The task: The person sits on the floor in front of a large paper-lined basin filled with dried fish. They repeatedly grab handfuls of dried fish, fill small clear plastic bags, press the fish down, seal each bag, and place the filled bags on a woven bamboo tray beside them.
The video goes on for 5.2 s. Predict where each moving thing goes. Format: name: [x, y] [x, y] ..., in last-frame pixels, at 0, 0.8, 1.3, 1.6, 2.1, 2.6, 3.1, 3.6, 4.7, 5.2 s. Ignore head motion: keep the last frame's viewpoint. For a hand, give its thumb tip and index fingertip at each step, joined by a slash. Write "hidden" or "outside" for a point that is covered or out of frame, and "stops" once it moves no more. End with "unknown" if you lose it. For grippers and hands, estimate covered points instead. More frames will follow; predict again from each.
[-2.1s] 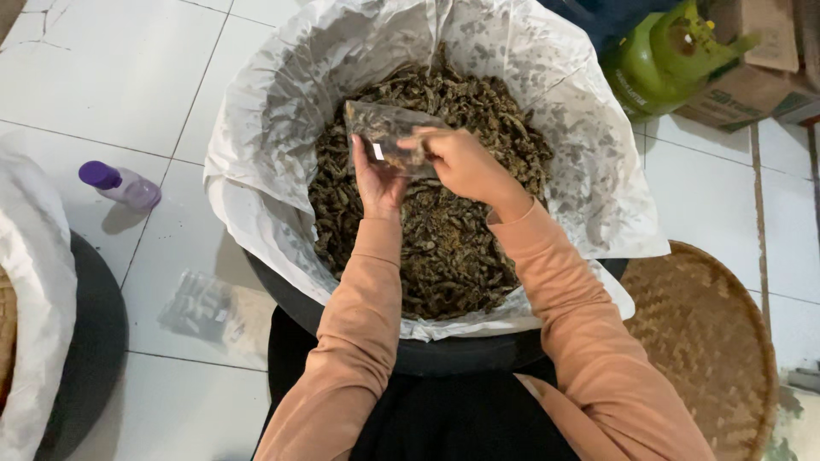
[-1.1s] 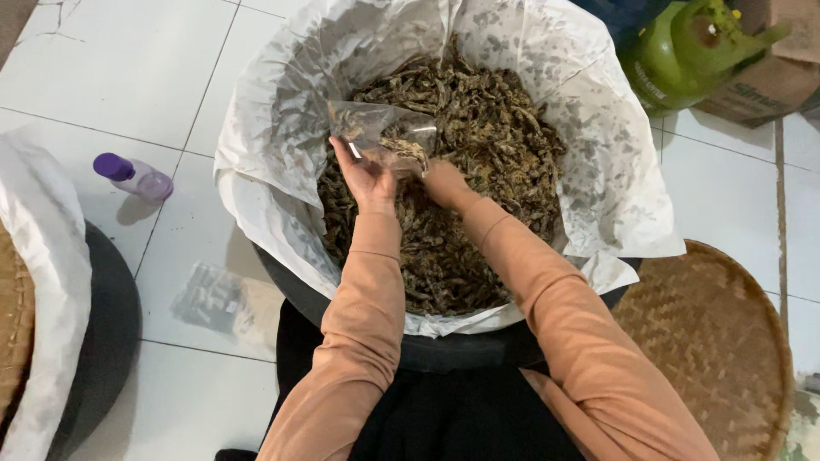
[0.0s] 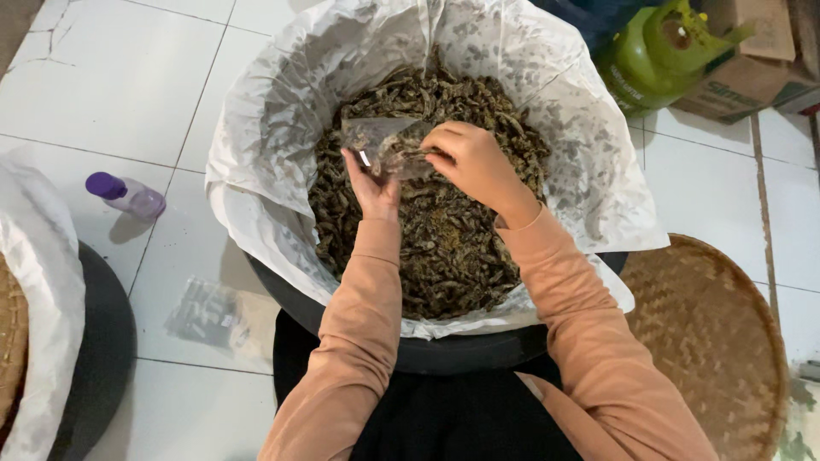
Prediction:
small clear plastic bag: [386, 145] [428, 159] [641, 288] [716, 393] [658, 372] stops
round woven bamboo lid: [10, 339] [10, 339] [10, 339] [10, 339] [10, 339] outside outside outside outside hidden
left hand: [341, 149]/[359, 133] [393, 150]/[419, 138] [641, 318]/[632, 306] [388, 220]/[392, 223] [106, 439]/[107, 437] outside outside outside [258, 247]/[231, 233] [270, 343]/[194, 346]
right hand: [427, 158]/[425, 143] [449, 199]/[445, 163] [658, 325]/[700, 300] [703, 397]/[753, 400] [701, 360]/[702, 359] [679, 296]/[679, 287] [676, 301]/[675, 297] [696, 296]/[711, 286] outside [682, 274]/[709, 262]

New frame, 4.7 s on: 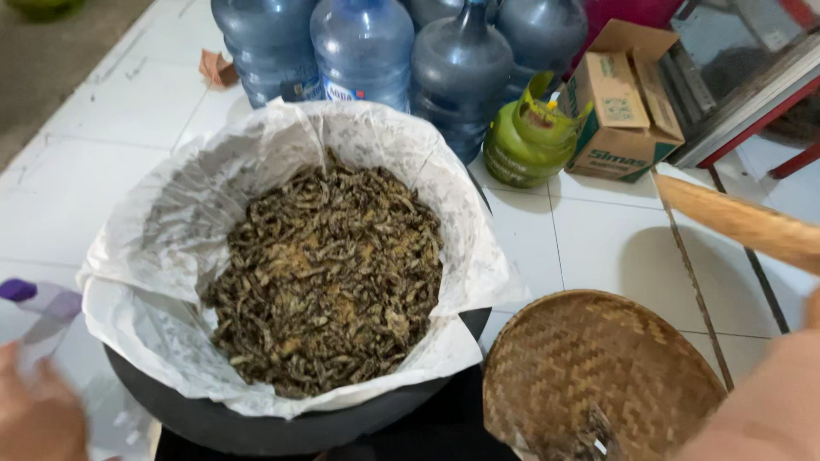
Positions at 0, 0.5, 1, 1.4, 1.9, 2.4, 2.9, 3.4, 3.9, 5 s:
small clear plastic bag: hidden hidden [96, 411] [74, 389] [277, 196] [318, 241] [285, 231] [260, 235] [282, 212] [247, 235]
left hand: [97, 331]/[63, 320] [158, 439]/[71, 448] [117, 437]/[103, 432] [139, 392]/[60, 393] [302, 220]/[236, 211] [313, 244]/[309, 239] [312, 250]/[286, 244] [308, 253]/[288, 253] [284, 241]/[280, 214] [182, 260]/[227, 264]
right hand: [727, 274]/[757, 270] [578, 327]/[598, 312] [536, 336]/[540, 324] [322, 288]/[322, 267] [325, 218]/[327, 216] [341, 226]/[340, 217] [322, 244]/[311, 237] [312, 276]/[291, 262] [292, 277]/[270, 237] [241, 211]/[261, 182]

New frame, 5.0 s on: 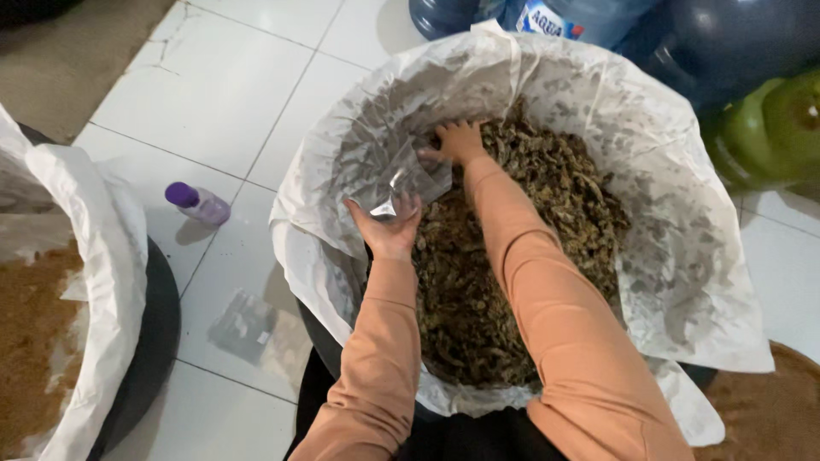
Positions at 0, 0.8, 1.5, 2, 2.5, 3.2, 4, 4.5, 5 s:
small clear plastic bag: [405, 183] [436, 181] [468, 186] [461, 196] [465, 192] [435, 183] [459, 190] [463, 191] [468, 202]
handful of dried fish: hidden [493, 172] [548, 142] [504, 175] [505, 196] hidden hidden hidden hidden
handful of dried fish: hidden hidden hidden hidden hidden hidden [556, 187] [518, 193] [504, 207]
left hand: [345, 202]/[372, 208] [371, 196]/[400, 198] [401, 203]/[447, 197] [396, 204]/[442, 183] [398, 203]/[447, 179] [368, 201]/[417, 174] [386, 209]/[432, 182] [393, 213]/[441, 188] [398, 210]/[449, 183]
right hand: [409, 157]/[429, 122] [482, 183]/[485, 153] [528, 158]/[555, 132] [501, 188]/[512, 151] [498, 206]/[506, 170] [455, 190]/[466, 159] [547, 212]/[560, 172] [514, 212]/[536, 191] [509, 222]/[501, 199]

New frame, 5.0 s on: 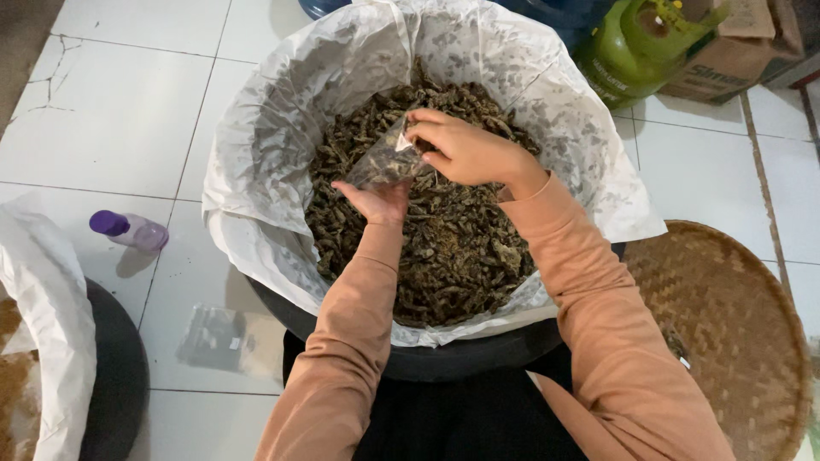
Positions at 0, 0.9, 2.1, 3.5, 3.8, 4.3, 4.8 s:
small clear plastic bag: [388, 158] [372, 151] [361, 148] [395, 158] [405, 156] [472, 163] [723, 334]
left hand: [330, 184]/[372, 150] [330, 156]/[360, 137] [328, 153]/[344, 141] [361, 157]/[381, 144] [383, 157]/[405, 148] [463, 186]/[482, 187] [235, 242]/[225, 227]
right hand: [421, 159]/[408, 139] [432, 195]/[426, 194] [430, 176]/[431, 165] [454, 163]/[465, 144] [436, 181]/[430, 157] [479, 225]/[478, 173] [669, 355]/[720, 334]

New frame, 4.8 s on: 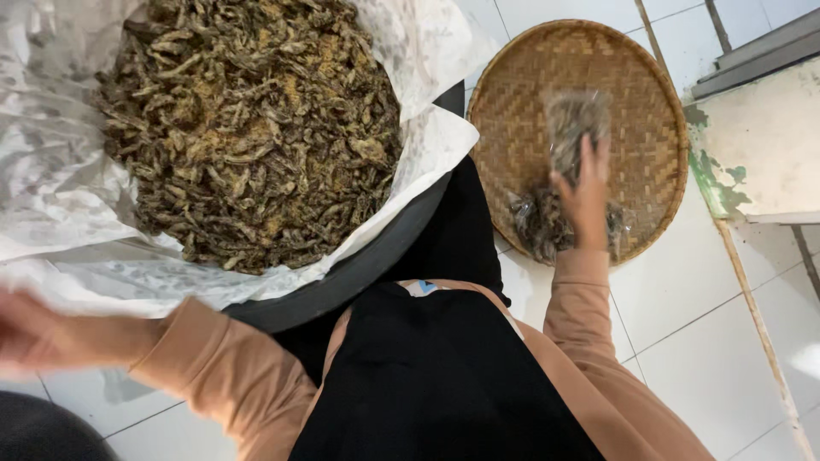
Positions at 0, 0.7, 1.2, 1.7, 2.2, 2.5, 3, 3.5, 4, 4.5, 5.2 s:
small clear plastic bag: [577, 134] [566, 231] [582, 259] [582, 259] [582, 259] [582, 259] [582, 259] hidden hidden hidden hidden
small clear plastic bag: hidden hidden [126, 370] outside [156, 181] [258, 129] [219, 32] [121, 137] [167, 114] [181, 110] [178, 100]
left hand: [10, 295]/outside [202, 358]/[177, 367] [124, 362]/[118, 360] [34, 320]/[10, 342] [250, 202]/[249, 199] [347, 208]/[348, 201] [278, 95]/[229, 34] [44, 182]/[71, 174] [104, 168]/[154, 149] [120, 160]/[168, 135] [122, 153]/[164, 102]
right hand: [548, 173]/[583, 133] [528, 219]/[536, 207] [453, 161]/[458, 137] [370, 160]/[361, 143] [299, 200]/[268, 177] [332, 169]/[314, 112] [230, 101]/[187, 22] [221, 113]/[164, 63] [245, 110]/[201, 70] [191, 16]/outside outside

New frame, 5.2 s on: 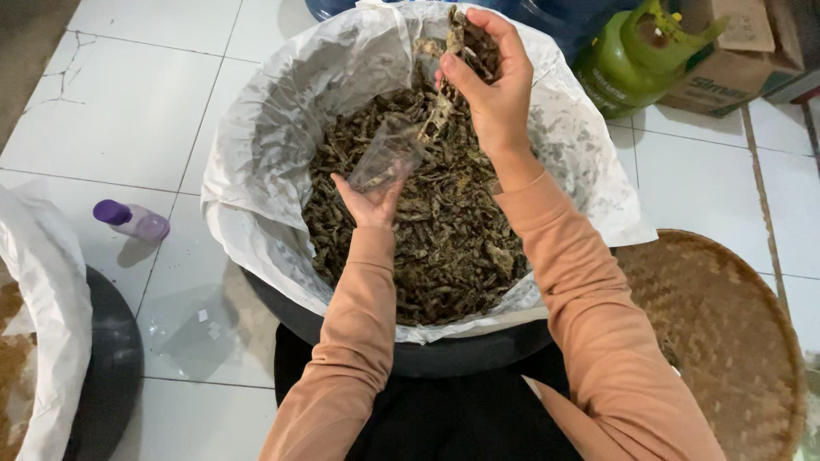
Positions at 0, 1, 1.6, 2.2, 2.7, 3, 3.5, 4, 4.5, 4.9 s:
small clear plastic bag: [387, 158] [379, 167] [379, 158] [371, 162] [376, 160] [392, 162] [403, 165] [397, 156] [382, 154] [384, 150]
handful of dried fish: [459, 67] [405, 148] [404, 144] hidden hidden hidden hidden hidden hidden hidden
handful of dried fish: hidden hidden hidden [423, 151] [448, 143] [464, 126] [439, 157] hidden hidden hidden
left hand: [331, 172]/[375, 154] [323, 186]/[363, 158] [316, 178]/[362, 143] [302, 187]/[335, 159] [311, 189]/[341, 162] [324, 190]/[359, 165] [333, 197]/[367, 166] [350, 167]/[386, 145] [343, 161]/[365, 146] [355, 154]/[378, 141]
right hand: [443, 68]/[458, 28] [399, 157]/[397, 135] [414, 144]/[410, 134] [422, 179]/[413, 138] [450, 159]/[447, 140] [473, 151]/[468, 130] [454, 180]/[445, 163] [429, 176]/[402, 139] [427, 178]/[417, 165] [413, 161]/[414, 151]

